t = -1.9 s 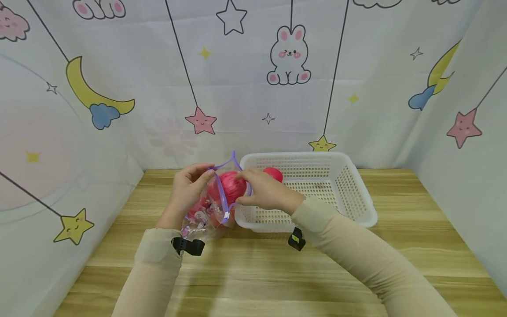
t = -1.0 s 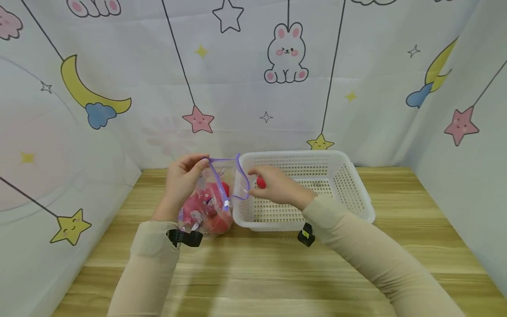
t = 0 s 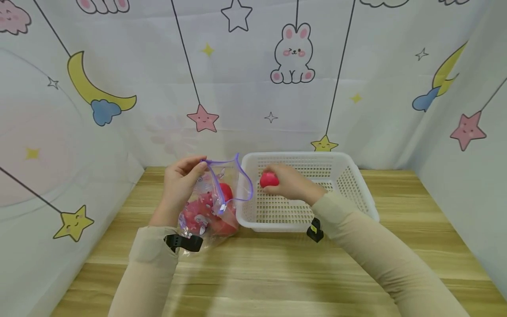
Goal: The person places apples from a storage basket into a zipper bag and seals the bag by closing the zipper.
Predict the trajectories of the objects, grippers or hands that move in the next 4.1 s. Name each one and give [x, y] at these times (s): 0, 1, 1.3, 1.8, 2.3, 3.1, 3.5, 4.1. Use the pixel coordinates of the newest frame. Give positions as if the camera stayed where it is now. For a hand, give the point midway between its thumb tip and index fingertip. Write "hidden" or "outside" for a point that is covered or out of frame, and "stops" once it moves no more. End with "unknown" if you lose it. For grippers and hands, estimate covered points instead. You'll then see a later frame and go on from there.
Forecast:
right hand: [259, 181] [262, 175] stops

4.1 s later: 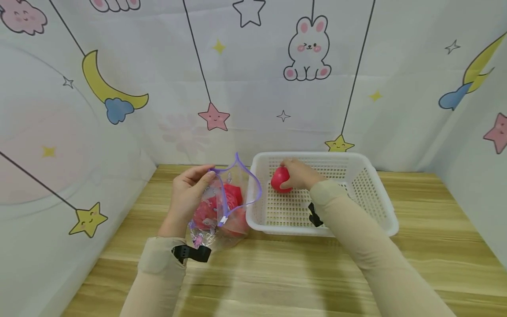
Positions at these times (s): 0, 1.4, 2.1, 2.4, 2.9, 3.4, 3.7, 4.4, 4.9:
red apple: [281, 180] [283, 186] [284, 192] stops
right hand: [276, 176] [274, 184] [276, 190] stops

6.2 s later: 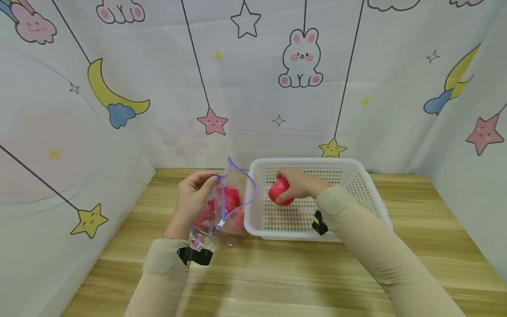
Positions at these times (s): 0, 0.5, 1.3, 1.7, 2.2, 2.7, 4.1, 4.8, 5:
red apple: [280, 191] [281, 191] [282, 190] [282, 189] [281, 189] [278, 190] [269, 187] [258, 189] [252, 191]
right hand: [271, 189] [272, 189] [273, 189] [273, 187] [272, 187] [270, 188] [261, 186] [249, 188] [245, 190]

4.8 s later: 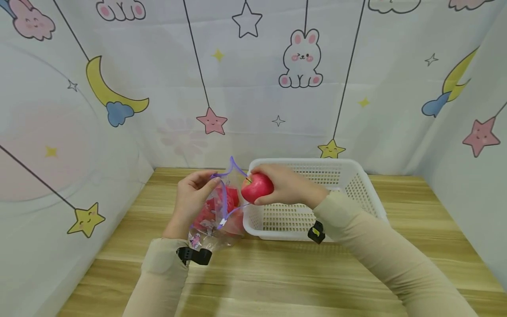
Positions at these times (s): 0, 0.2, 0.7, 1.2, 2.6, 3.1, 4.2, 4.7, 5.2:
red apple: [257, 188] [252, 191] [248, 196] [240, 193] [236, 193] [234, 194] [233, 194] [227, 197] [217, 190]
left hand: [215, 176] [215, 176] [215, 175] [215, 175] [213, 160] [222, 159] [228, 161] [217, 161] [198, 150]
right hand: [249, 188] [244, 190] [240, 195] [238, 193] [234, 198] [229, 205] [226, 229] [236, 213] [248, 189]

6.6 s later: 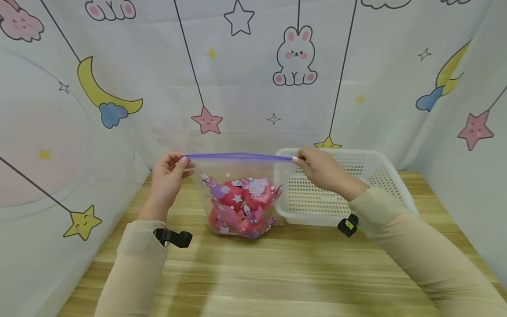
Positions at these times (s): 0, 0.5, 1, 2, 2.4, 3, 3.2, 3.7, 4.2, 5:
clear zipper bag with purple seal: [242, 196] [254, 200] [263, 201] [266, 204] [265, 204] [267, 205] [267, 205] [269, 204] [270, 207] [272, 207]
white plastic basket: [342, 187] [354, 186] [363, 187] stops
left hand: [184, 158] [197, 161] [205, 164] [207, 167] [208, 167] [217, 164] [219, 162] [237, 156] [277, 164] [309, 174]
right hand: [290, 163] [307, 165] [316, 166] [320, 174] [319, 175] [318, 176] [317, 176] [315, 176] stops

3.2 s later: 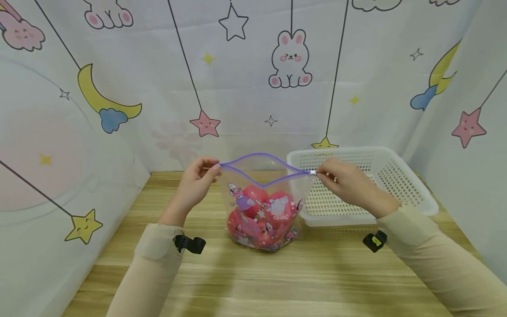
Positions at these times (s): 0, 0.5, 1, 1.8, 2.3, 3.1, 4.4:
left hand: [216, 164] [233, 158] [272, 164] [304, 174] [303, 174] [299, 175] [291, 177]

